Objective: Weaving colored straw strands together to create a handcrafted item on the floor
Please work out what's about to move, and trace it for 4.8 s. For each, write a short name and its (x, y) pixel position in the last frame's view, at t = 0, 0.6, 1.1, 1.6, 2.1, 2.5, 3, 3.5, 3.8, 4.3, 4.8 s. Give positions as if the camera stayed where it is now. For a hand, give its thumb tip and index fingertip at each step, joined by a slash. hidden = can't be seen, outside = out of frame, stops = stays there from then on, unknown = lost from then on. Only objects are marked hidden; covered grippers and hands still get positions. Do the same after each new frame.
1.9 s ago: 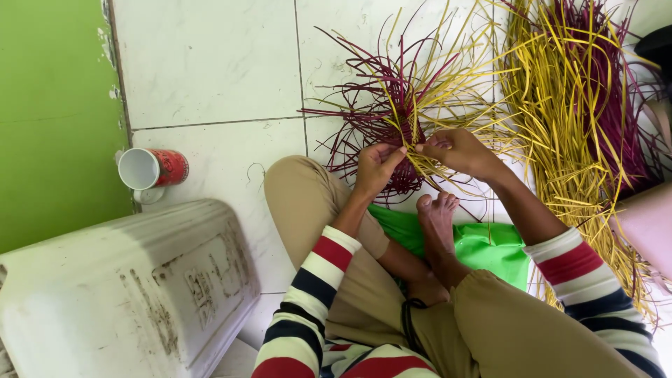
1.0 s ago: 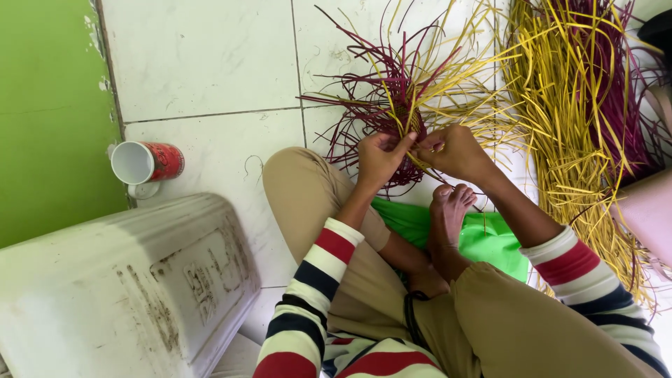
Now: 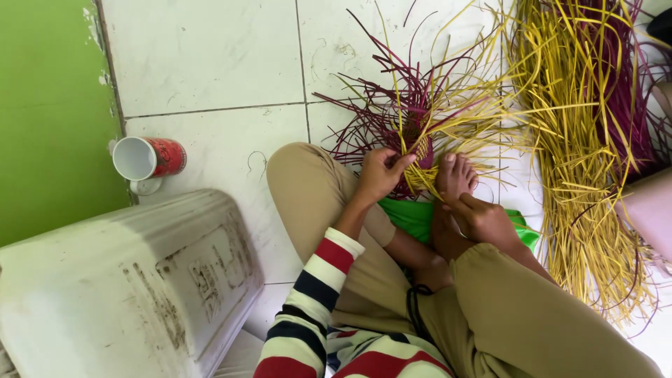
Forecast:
maroon and yellow woven straw piece: (418, 142) (413, 137) (414, 134) (414, 130) (420, 129) (416, 113) (412, 134) stops
left hand: (416, 154)/(406, 169) (413, 141)/(404, 146) (416, 144)/(407, 141) (414, 141)/(410, 135) (420, 141)/(412, 143) (409, 145)/(402, 142) stops
right hand: (453, 207)/(449, 207) (415, 161)/(413, 152) (418, 140)/(415, 135) (415, 146)/(418, 138) (342, 178)/(336, 182) (408, 135)/(403, 125) (419, 143)/(415, 138) (415, 142)/(413, 136) (422, 132)/(418, 126) (412, 136)/(417, 136) (408, 113)/(399, 107)

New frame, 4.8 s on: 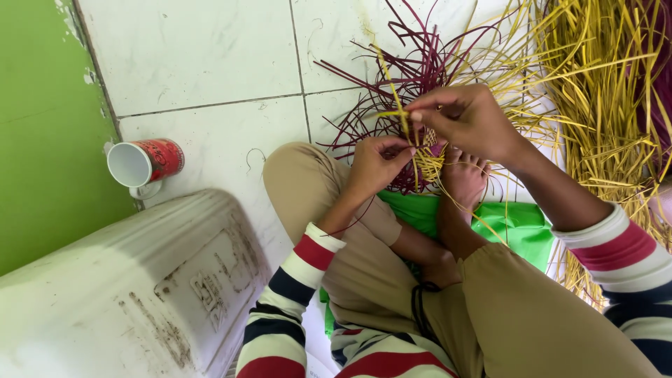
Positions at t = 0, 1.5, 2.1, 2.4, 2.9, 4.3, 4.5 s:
left hand: (413, 149)/(414, 147) (422, 150)/(421, 146) (424, 153)/(426, 150) (421, 151)/(422, 150) (421, 152)/(423, 147) (427, 152)/(424, 150) (428, 152)/(425, 150)
right hand: (414, 119)/(405, 111) (430, 172)/(430, 165) (430, 142)/(431, 146) (429, 146)/(425, 149) (429, 141)/(425, 137) (433, 151)/(435, 151) (434, 146)/(432, 148)

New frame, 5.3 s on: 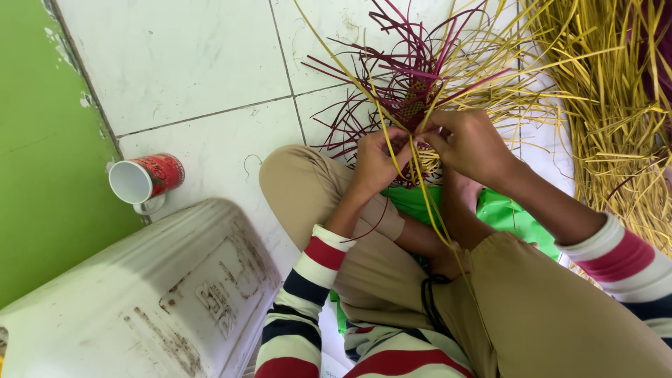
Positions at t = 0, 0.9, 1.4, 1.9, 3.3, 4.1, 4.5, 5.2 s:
right hand: (425, 138)/(422, 134) (423, 131)/(427, 132) (425, 151)/(431, 144) (433, 152)/(436, 146) (435, 211)/(425, 220) (422, 140)/(418, 136) (427, 147)/(426, 140) (451, 136)/(436, 124)

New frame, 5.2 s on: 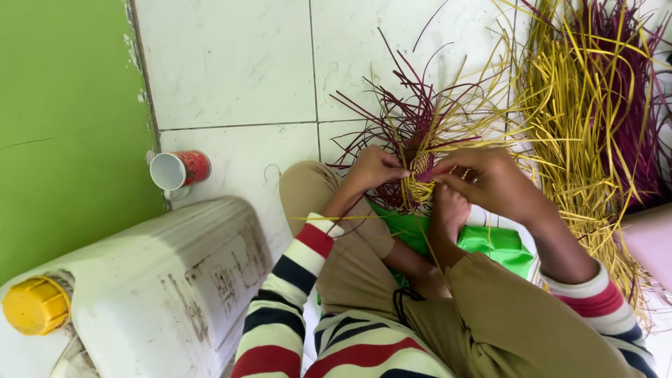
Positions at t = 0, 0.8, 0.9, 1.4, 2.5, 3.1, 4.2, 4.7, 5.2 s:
right hand: (437, 180)/(427, 170) (413, 163)/(412, 157) (414, 170)/(411, 165) (415, 155)/(409, 153) (411, 157)/(410, 156) (411, 171)/(407, 163) (410, 159)/(406, 153) (413, 177)/(409, 175) (434, 196)/(428, 201)

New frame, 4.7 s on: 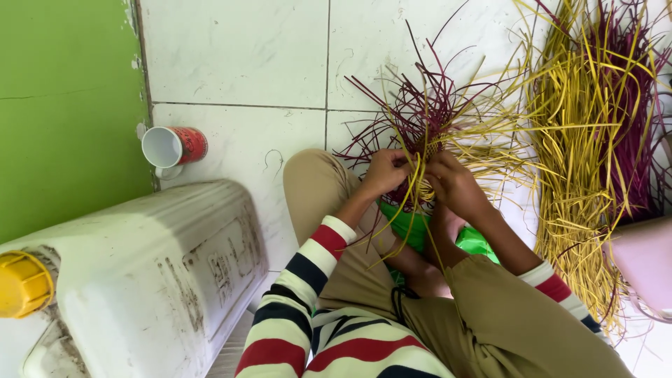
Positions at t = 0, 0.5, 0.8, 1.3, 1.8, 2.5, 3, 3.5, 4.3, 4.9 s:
right hand: (426, 175)/(422, 172) (462, 195)/(453, 199) (443, 158)/(440, 154) (426, 154)/(426, 148) (428, 150)/(427, 147) (420, 180)/(417, 166) (422, 162)/(420, 159) (424, 158)/(420, 155) (424, 173)/(422, 169) (427, 175)/(433, 174)

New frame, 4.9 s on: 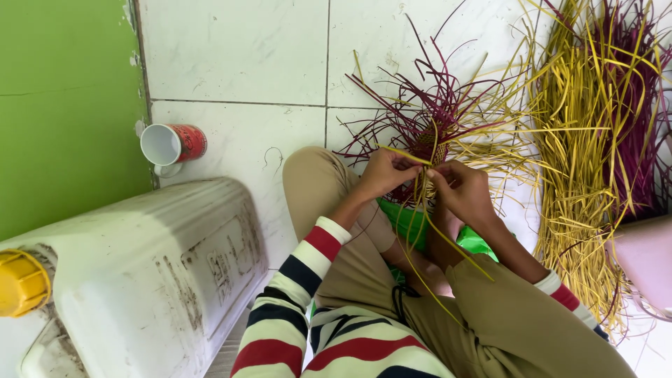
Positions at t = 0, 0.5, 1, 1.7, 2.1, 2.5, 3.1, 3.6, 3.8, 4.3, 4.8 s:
left hand: (422, 169)/(421, 165) (420, 168)/(421, 162) (417, 163)/(417, 167) (426, 157)/(420, 160) (427, 160)/(421, 159) (424, 163)/(419, 160) (423, 161)/(424, 155) (426, 163)/(426, 145) (427, 164)/(428, 144) (433, 158)/(425, 160) (423, 164)/(420, 162)
right hand: (428, 175)/(434, 174) (421, 183)/(431, 178) (421, 180)/(432, 178) (421, 180)/(426, 180) (421, 179)/(423, 180) (427, 163)/(423, 154) (432, 167)/(430, 158) (440, 157)/(433, 148) (433, 161)/(426, 158) (413, 182)/(411, 174) (442, 174)/(436, 166)

